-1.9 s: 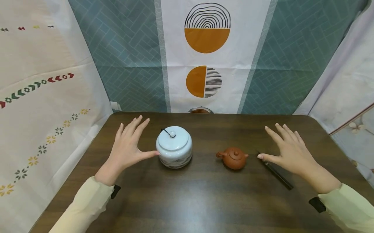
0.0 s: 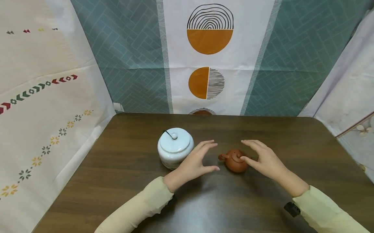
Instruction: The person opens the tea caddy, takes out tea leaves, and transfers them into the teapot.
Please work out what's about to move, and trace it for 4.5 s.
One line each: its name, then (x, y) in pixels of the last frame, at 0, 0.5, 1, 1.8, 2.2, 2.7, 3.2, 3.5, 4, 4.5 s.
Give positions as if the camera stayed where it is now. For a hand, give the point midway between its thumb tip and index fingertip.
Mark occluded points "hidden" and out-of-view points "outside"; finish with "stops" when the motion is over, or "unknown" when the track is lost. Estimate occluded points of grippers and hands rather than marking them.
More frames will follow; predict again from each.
small brown clay teapot lid: (237, 156) (237, 156) (237, 156) (238, 156) (238, 155) (240, 157) (242, 176) (242, 188) (240, 196) (239, 196)
left hand: (217, 156) (226, 157) (228, 155) (231, 157) stops
right hand: (240, 150) (238, 153) (238, 156) (237, 156) (238, 155) (240, 158) (243, 177) (241, 188) (238, 197) (237, 197)

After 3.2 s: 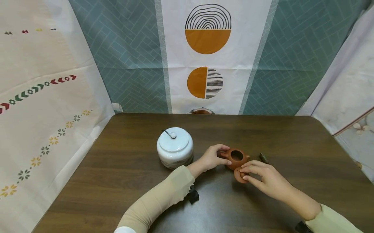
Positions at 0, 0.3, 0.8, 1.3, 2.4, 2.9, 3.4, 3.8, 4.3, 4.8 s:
small brown clay teapot lid: (241, 175) (241, 186) (238, 194) stops
left hand: (229, 156) (230, 156) (230, 156) (230, 155) (202, 140) (178, 125) (171, 126) (175, 134) stops
right hand: (241, 176) (239, 187) (237, 195) (235, 196) (221, 161) (202, 145) (187, 141) (183, 141) stops

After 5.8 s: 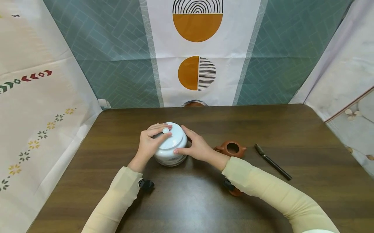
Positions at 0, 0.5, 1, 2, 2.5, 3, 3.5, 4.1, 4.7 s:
white ceramic tea caddy lid with tassel: (168, 135) (168, 135) (167, 135) (167, 132) (166, 132) (157, 131) (149, 144) (150, 165) (156, 176)
left hand: (168, 132) (168, 131) (167, 131) (166, 128) (165, 126) (156, 125) (148, 137) (149, 160) (156, 174)

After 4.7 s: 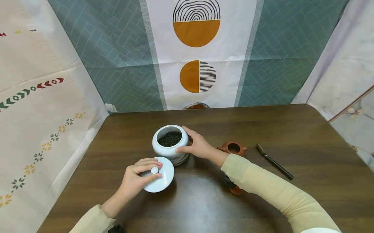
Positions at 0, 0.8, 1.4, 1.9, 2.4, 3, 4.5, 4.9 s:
white ceramic tea caddy lid with tassel: (158, 174) (168, 187) (172, 191) stops
left hand: (159, 173) (171, 185) (175, 189) (175, 189) (175, 187) (167, 168) (155, 138) (156, 139)

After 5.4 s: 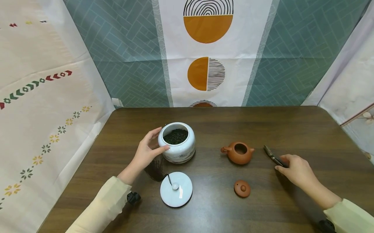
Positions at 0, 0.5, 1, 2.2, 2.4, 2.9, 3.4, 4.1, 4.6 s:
dark-handled metal tea scoop: (279, 161) (282, 163) (281, 162) (284, 149) (284, 145) (279, 140) (275, 136) (253, 123) (237, 117)
right hand: (278, 164) (283, 168) (284, 168) (287, 151) (286, 148) (284, 143) (283, 137) (270, 125) (256, 117)

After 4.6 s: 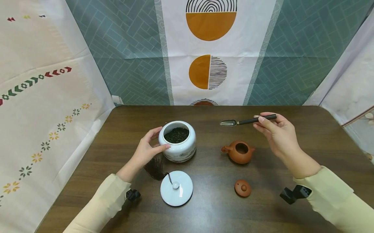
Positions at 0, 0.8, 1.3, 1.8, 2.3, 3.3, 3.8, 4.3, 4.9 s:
dark-handled metal tea scoop: (248, 120) (223, 116) (204, 117) (192, 120) (187, 122) (186, 127) (188, 127) (188, 128) (190, 124)
right hand: (259, 116) (232, 107) (211, 107) (194, 110) (188, 112) (184, 119) (189, 118) (193, 118) (197, 115)

